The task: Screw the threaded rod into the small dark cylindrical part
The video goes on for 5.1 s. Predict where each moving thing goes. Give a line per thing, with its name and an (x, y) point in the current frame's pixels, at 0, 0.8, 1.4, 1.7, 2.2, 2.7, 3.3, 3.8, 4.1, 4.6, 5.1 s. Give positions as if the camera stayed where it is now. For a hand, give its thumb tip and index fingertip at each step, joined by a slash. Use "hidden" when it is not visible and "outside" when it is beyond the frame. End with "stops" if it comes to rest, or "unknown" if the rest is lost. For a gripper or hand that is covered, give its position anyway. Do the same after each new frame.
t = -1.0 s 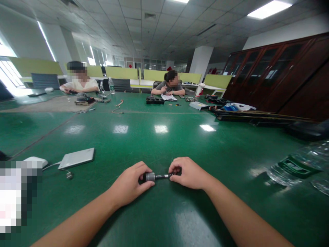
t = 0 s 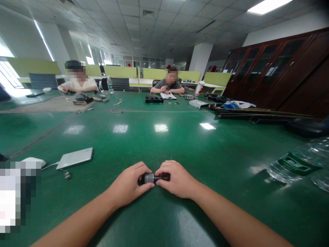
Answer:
dark threaded rod: (161, 178) (161, 178) (162, 178) (162, 178) (163, 178) (168, 174) (168, 173) (161, 177) stops
right hand: (157, 183)/(155, 179) (158, 183)/(155, 179) (160, 183)/(157, 180) (161, 182)/(158, 180) (162, 183)/(160, 179) (166, 177)/(164, 176) (164, 178)/(162, 175) (157, 181)/(155, 178) (156, 182)/(155, 179) stops

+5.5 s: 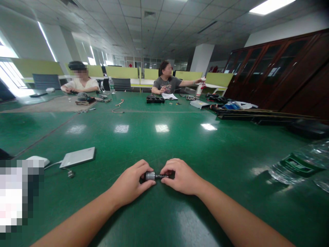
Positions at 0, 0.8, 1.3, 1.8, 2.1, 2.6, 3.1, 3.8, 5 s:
dark threaded rod: (164, 176) (174, 172) (172, 172) (162, 175) (162, 176) (163, 176) (164, 177) (168, 175) (162, 175)
right hand: (162, 180)/(161, 178) (171, 176)/(169, 175) (169, 176)/(167, 174) (159, 179)/(156, 176) (158, 180)/(155, 178) (159, 181)/(156, 178) (160, 181)/(158, 178) (165, 179)/(163, 177) (157, 180)/(155, 175)

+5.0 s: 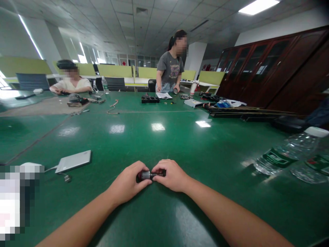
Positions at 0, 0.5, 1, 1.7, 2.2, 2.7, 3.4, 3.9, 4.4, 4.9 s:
dark threaded rod: (158, 174) (158, 174) (157, 172) (157, 174) (158, 174) (163, 174) (168, 171) (167, 171) (158, 172) (158, 174)
right hand: (153, 179)/(151, 175) (154, 178)/(151, 173) (154, 177)/(151, 173) (153, 178)/(153, 175) (156, 179)/(155, 175) (160, 178)/(160, 176) (166, 174)/(165, 172) (165, 175)/(163, 172) (153, 177)/(151, 174) (154, 178)/(151, 175)

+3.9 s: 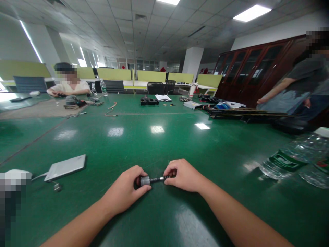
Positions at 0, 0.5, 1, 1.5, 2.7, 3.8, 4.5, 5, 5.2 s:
dark threaded rod: (169, 177) (159, 179) (159, 181) (159, 181) (164, 179) stops
right hand: (166, 182)/(164, 178) (153, 185)/(151, 181) (154, 185)/(152, 182) (155, 186)/(153, 182) (160, 183)/(160, 180) (154, 186)/(152, 181) (156, 187)/(154, 183) (160, 186)/(156, 183) (160, 186)/(157, 183)

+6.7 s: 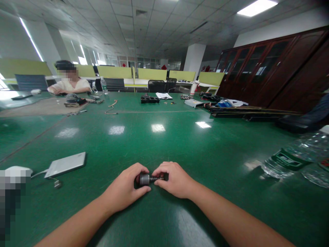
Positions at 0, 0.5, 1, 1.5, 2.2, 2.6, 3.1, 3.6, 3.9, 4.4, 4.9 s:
dark threaded rod: (159, 178) (158, 179) (159, 179) (160, 179) (168, 172) (167, 173) (158, 178) stops
right hand: (155, 184)/(152, 180) (154, 185)/(151, 181) (156, 184)/(154, 181) (159, 184)/(156, 180) (165, 175)/(164, 173) (163, 178)/(161, 175) (155, 184)/(155, 180) (155, 184)/(152, 181) (155, 184)/(153, 181) (157, 184)/(154, 181) (158, 184)/(156, 181)

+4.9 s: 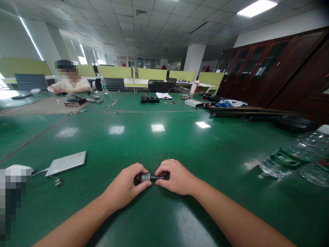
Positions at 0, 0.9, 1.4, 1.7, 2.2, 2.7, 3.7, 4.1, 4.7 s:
dark threaded rod: (160, 177) (169, 170) (159, 177) (158, 176) (158, 176) (160, 177) (168, 170) (159, 176) (159, 177)
right hand: (157, 182)/(155, 179) (166, 174)/(165, 172) (155, 183)/(151, 178) (154, 181)/(151, 177) (155, 182)/(153, 178) (156, 181)/(154, 177) (167, 174)/(165, 172) (156, 180)/(152, 177) (155, 181)/(152, 178)

